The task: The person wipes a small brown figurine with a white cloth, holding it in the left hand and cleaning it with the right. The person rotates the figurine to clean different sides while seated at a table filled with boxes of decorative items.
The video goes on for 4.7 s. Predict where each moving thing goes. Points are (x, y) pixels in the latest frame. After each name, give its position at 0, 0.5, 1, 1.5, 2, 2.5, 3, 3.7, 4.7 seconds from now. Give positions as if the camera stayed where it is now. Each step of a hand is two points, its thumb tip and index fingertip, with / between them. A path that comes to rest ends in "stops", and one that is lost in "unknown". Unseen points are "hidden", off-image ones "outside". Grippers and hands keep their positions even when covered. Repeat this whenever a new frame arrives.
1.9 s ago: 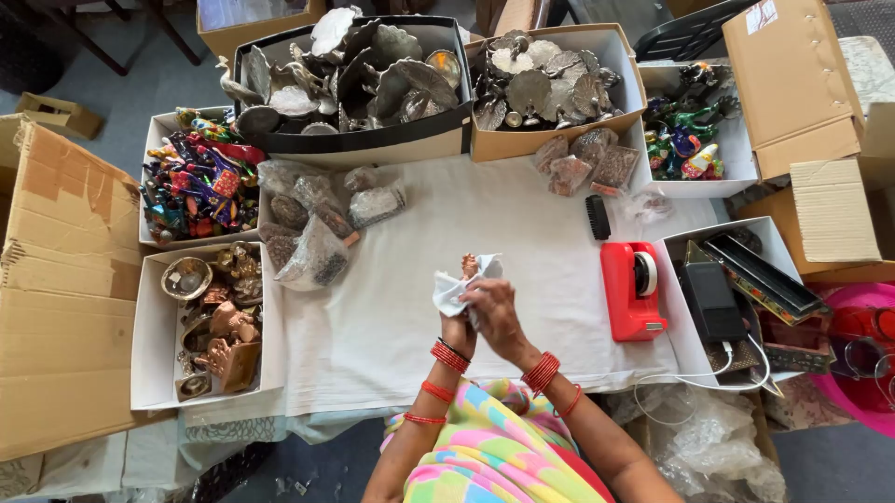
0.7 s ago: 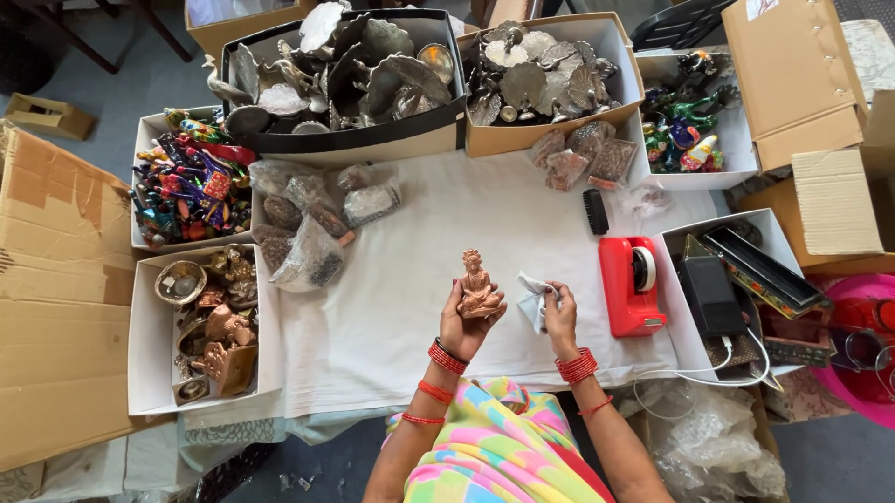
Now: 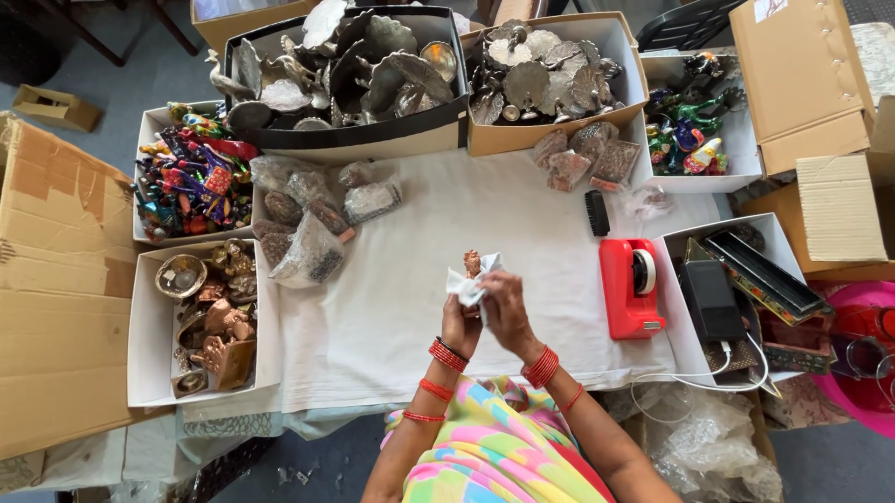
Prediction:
small copper-brown seated figurine: (473, 284) (466, 276) (466, 277) (488, 288) (492, 293) (488, 292) (485, 294) (481, 287) (478, 281)
white cloth: (471, 282) (467, 282) (466, 291) (544, 293) (539, 297) (536, 299) (539, 301) (529, 270) (492, 272)
left hand: (453, 289)/(469, 281) (452, 285)/(470, 274) (452, 280)/(478, 270) (464, 279)/(493, 277) (463, 282)/(500, 281) (445, 283)/(492, 274) (446, 284)/(488, 277) (457, 279)/(482, 273) (460, 278)/(479, 264)
right hand: (479, 300)/(475, 291) (468, 311)/(459, 298) (468, 317)/(456, 311) (555, 291)/(554, 282) (551, 292)/(547, 286) (551, 292)/(547, 287) (552, 295)/(549, 290) (545, 286)/(545, 273) (503, 287)/(490, 272)

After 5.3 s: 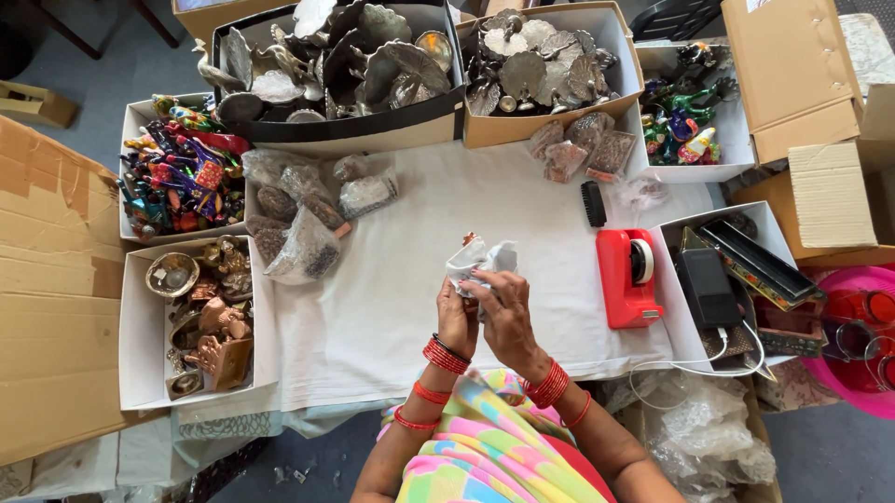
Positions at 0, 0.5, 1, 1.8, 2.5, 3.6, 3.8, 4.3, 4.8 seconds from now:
white cloth: (481, 263) (483, 267) (478, 273) (461, 275) (477, 252) (462, 260) (473, 243) stops
left hand: (457, 275)/(469, 257) (451, 275)/(468, 260) (453, 274)/(467, 259) (451, 280)/(458, 265) (468, 282)/(479, 271) (458, 281)/(468, 276) (462, 281)/(472, 267) stops
right hand: (487, 294)/(471, 279) (484, 303)/(467, 287) (488, 300)/(471, 288) (478, 301)/(458, 283) (487, 268)/(480, 246) (481, 282)/(467, 259) (487, 262)/(479, 237) (493, 265)/(478, 243) (491, 264)/(476, 250)

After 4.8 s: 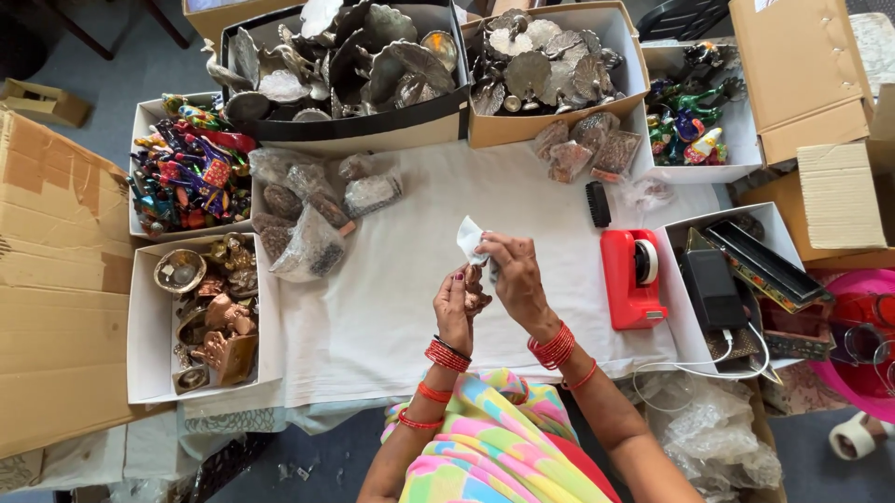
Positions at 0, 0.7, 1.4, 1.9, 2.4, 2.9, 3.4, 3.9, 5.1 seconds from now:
small copper-brown seated figurine: (474, 278) (475, 280) (478, 320) (478, 309) (479, 255) (472, 243) (456, 244) (458, 250) (458, 242)
white cloth: (474, 242) (479, 245) (520, 279) (496, 285) (499, 240) (488, 224) (474, 224) (513, 235) (470, 232)
left hand: (458, 275)/(472, 266) (459, 274)/(475, 268) (457, 304)/(484, 304) (459, 296)/(487, 296) (460, 245)/(481, 245) (454, 234)/(472, 232) (440, 234)/(454, 240) (437, 239)/(465, 239) (439, 242)/(456, 238)
right hand: (493, 263)/(479, 248) (499, 257)/(485, 245) (540, 254)/(527, 243) (504, 289)/(503, 277) (505, 241)/(500, 223) (496, 229)/(489, 210) (480, 244)/(469, 221) (538, 219)/(539, 207) (480, 248)/(472, 241)

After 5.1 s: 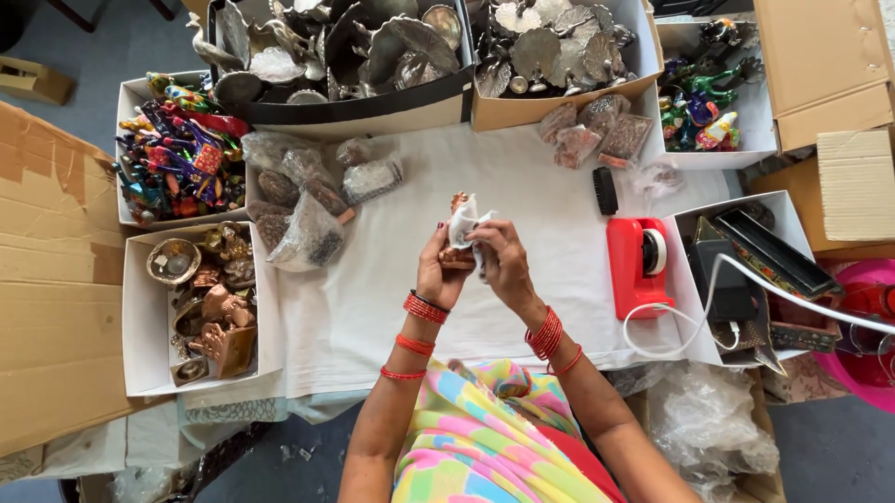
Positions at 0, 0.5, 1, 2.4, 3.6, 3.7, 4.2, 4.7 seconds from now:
small copper-brown seated figurine: (456, 238) (454, 236) (451, 233) (479, 235) (448, 230) (457, 232) (485, 249) (487, 258)
white cloth: (468, 228) (469, 229) (471, 228) (485, 197) (490, 272) (509, 262) (529, 237) (531, 236)
left hand: (436, 236)/(453, 234) (436, 228)/(453, 223) (429, 225)/(453, 216) (461, 222)/(479, 225) (425, 223)/(448, 215) (433, 224)/(463, 219) (455, 234)/(488, 238) (462, 245)/(488, 244)
right hand: (479, 244)/(471, 237) (477, 245)/(471, 235) (478, 244)/(470, 233) (498, 207)/(491, 198) (498, 269)/(488, 258) (524, 251)/(518, 241) (542, 230)/(541, 223) (518, 254)/(512, 241)

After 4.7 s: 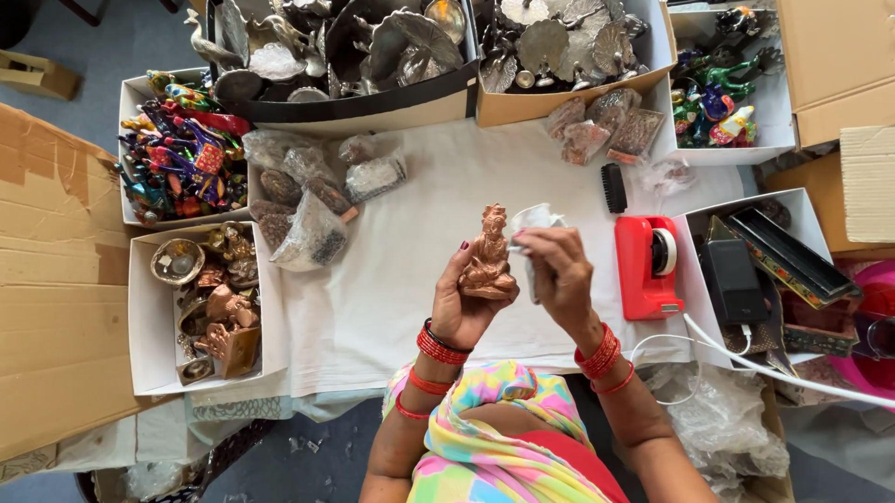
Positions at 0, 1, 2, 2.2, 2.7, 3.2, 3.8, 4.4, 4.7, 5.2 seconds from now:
white cloth: (533, 235) (527, 228) (517, 221) (515, 227) (518, 271) (516, 245) (528, 253) (519, 276) (530, 261) (492, 249)
right hand: (520, 253)/(513, 240) (510, 246)/(513, 230) (503, 247)/(498, 227) (501, 254)/(495, 233) (506, 264)/(501, 252) (514, 242)/(513, 226) (536, 231)/(532, 224) (525, 257)/(519, 255) (549, 242)/(538, 231) (498, 266)/(489, 255)

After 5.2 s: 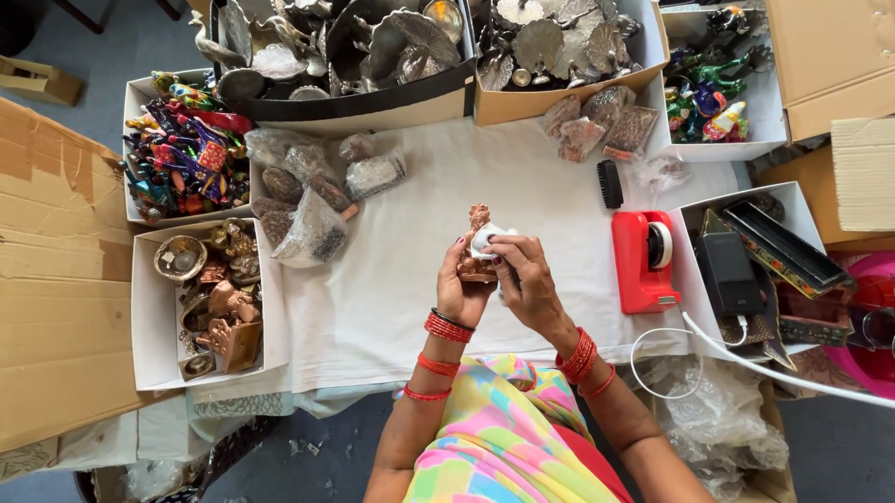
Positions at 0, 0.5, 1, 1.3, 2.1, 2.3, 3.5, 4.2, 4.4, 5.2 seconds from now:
small copper-brown seated figurine: (477, 247) (479, 243) (480, 243) (476, 246) (477, 246) (482, 250) (464, 231) (463, 231) (473, 229) (461, 232)
white cloth: (491, 243) (492, 236) (505, 235) (493, 257) (528, 258) (538, 257) (497, 251) (479, 246) (505, 227) (482, 243)
left hand: (458, 241)/(479, 233) (460, 238)/(470, 233) (463, 240)/(472, 232) (460, 243)/(465, 237) (450, 241)/(470, 234) (454, 244)/(475, 235) (446, 231)/(452, 223) (453, 237)/(455, 218) (461, 232)/(462, 213) (451, 237)/(457, 221)
right hand: (497, 259)/(488, 248) (494, 247)/(486, 238) (515, 246)/(509, 233) (495, 268)/(486, 250) (530, 246)/(525, 232) (543, 241)/(548, 223) (491, 259)/(495, 246) (475, 281)/(467, 268) (497, 244)/(496, 233) (472, 275)/(468, 266)

